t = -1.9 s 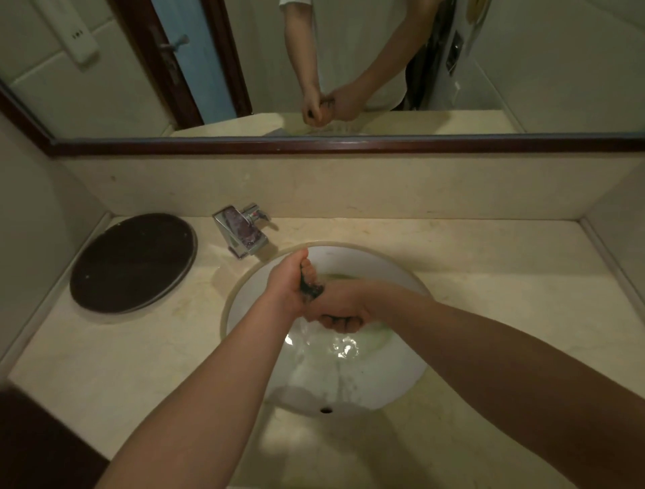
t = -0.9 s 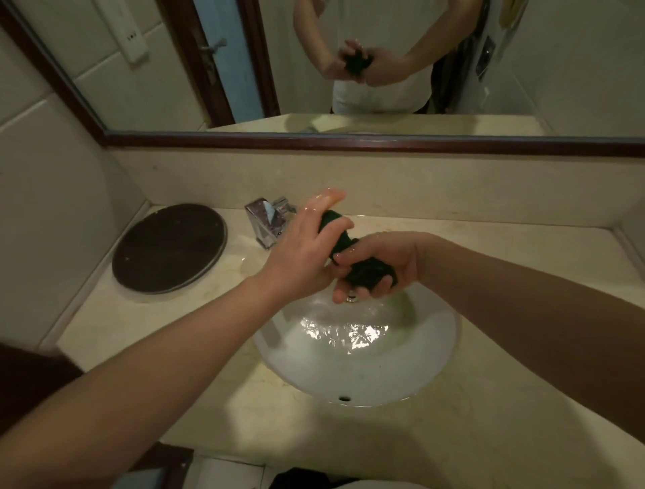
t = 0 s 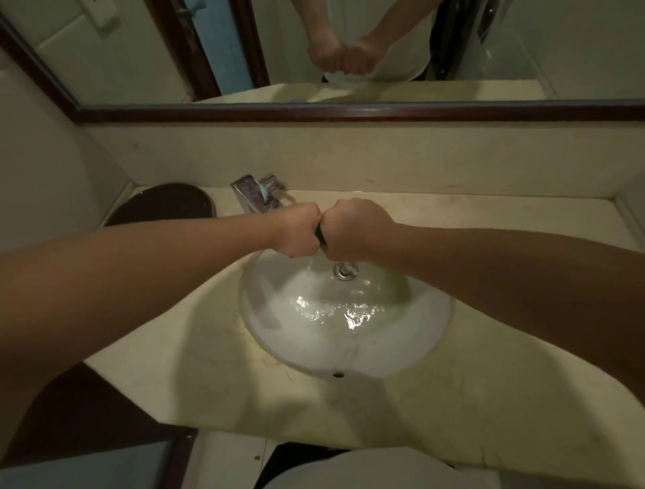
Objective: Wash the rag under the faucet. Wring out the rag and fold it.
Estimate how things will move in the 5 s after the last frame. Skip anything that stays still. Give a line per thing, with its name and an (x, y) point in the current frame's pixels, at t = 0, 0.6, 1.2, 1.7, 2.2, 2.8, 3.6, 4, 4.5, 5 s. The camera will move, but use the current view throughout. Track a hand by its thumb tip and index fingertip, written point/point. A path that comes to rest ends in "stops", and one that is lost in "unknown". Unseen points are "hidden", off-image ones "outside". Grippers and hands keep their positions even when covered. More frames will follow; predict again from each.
dark green rag: (319, 234) (311, 228) (337, 217) (311, 233) (312, 251) (306, 254) (190, 229) (154, 232) (125, 214) (160, 199)
left hand: (299, 242)/(301, 249) (310, 249)/(318, 214) (334, 186)/(337, 164) (307, 242)/(292, 250) (324, 274)/(315, 275) (301, 238)/(296, 241) (149, 187)/(128, 196) (141, 202)/(149, 209) (127, 144)/(140, 135) (146, 214)/(158, 205)
right hand: (325, 234)/(332, 231) (314, 217)/(334, 240) (318, 221)/(339, 233) (327, 225)/(332, 233) (324, 239)/(336, 247) (301, 212)/(298, 256) (230, 211)/(224, 210) (174, 175)/(192, 191) (112, 105)/(118, 118) (146, 44)/(140, 63)

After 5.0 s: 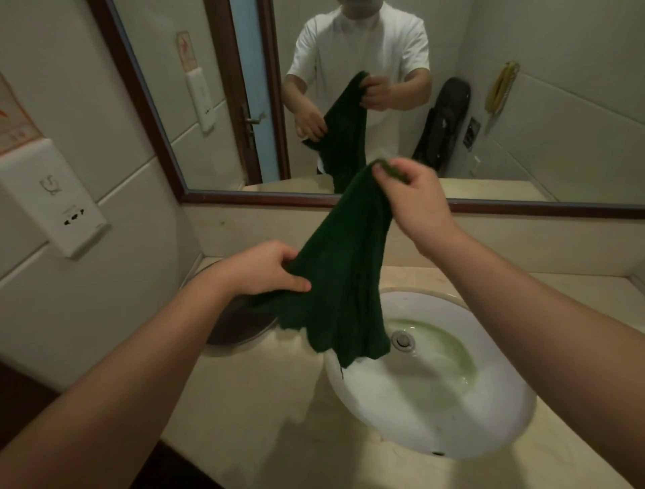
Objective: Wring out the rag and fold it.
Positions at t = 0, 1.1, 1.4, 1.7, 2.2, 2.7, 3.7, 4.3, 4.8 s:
dark green rag: (341, 272) (334, 300) (325, 293) (329, 300) (298, 291) (261, 246) (291, 415) (301, 397) (288, 430)
left hand: (313, 284)/(314, 277) (315, 229)/(325, 220) (323, 237)/(333, 229) (335, 235)/(345, 241) (274, 224)/(289, 231) (197, 162)/(207, 175) (249, 385)/(260, 388) (284, 466)/(288, 444) (253, 451)/(259, 442)
right hand: (373, 167)/(363, 177) (352, 243)/(330, 239) (318, 229)/(323, 236) (316, 236)/(337, 242) (349, 266)/(370, 268) (308, 168)/(312, 151) (326, 386)/(334, 389) (321, 456)/(328, 426) (313, 462)/(313, 461)

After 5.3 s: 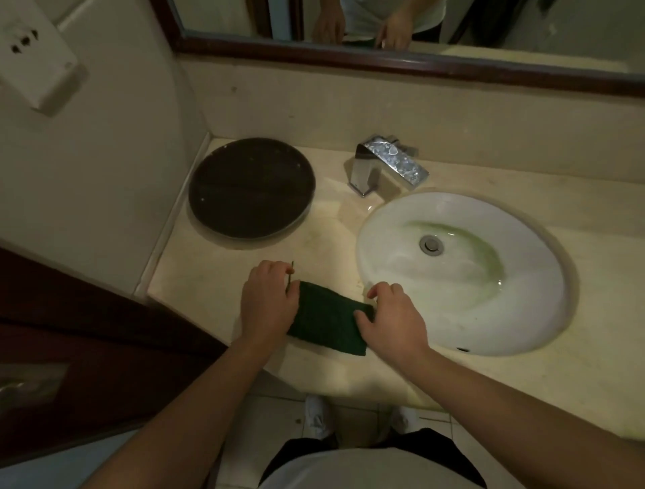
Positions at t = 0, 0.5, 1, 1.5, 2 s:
dark green rag: (329, 318) (324, 319) (313, 248) (270, 190) (278, 195)
left hand: (296, 281)/(290, 269) (303, 329)/(287, 329) (292, 261)/(330, 263) (251, 194)/(224, 188) (279, 205)/(250, 180)
right hand: (357, 309)/(371, 298) (354, 312)/(360, 297) (316, 216)/(310, 187) (297, 170)/(298, 153) (304, 197)/(289, 187)

